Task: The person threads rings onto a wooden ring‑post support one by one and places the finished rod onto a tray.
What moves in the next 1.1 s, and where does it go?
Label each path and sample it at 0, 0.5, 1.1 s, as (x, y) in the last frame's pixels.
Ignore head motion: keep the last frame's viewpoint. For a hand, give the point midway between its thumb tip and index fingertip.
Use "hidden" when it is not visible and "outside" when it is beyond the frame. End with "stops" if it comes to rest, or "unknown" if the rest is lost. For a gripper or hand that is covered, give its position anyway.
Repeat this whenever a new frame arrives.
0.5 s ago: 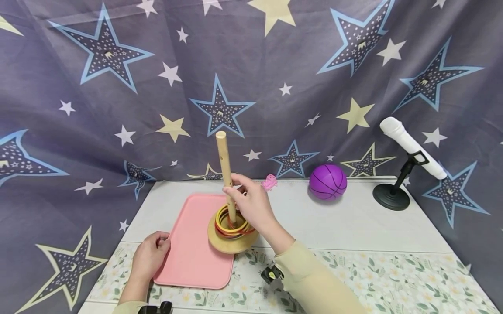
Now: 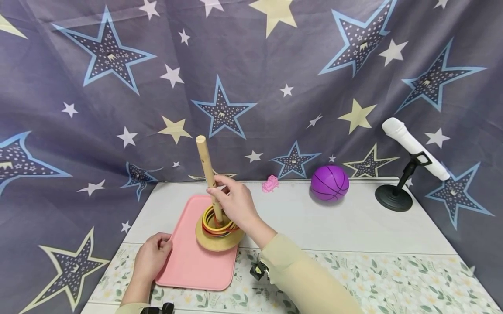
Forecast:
right hand: (204, 184) (194, 187) (191, 189)

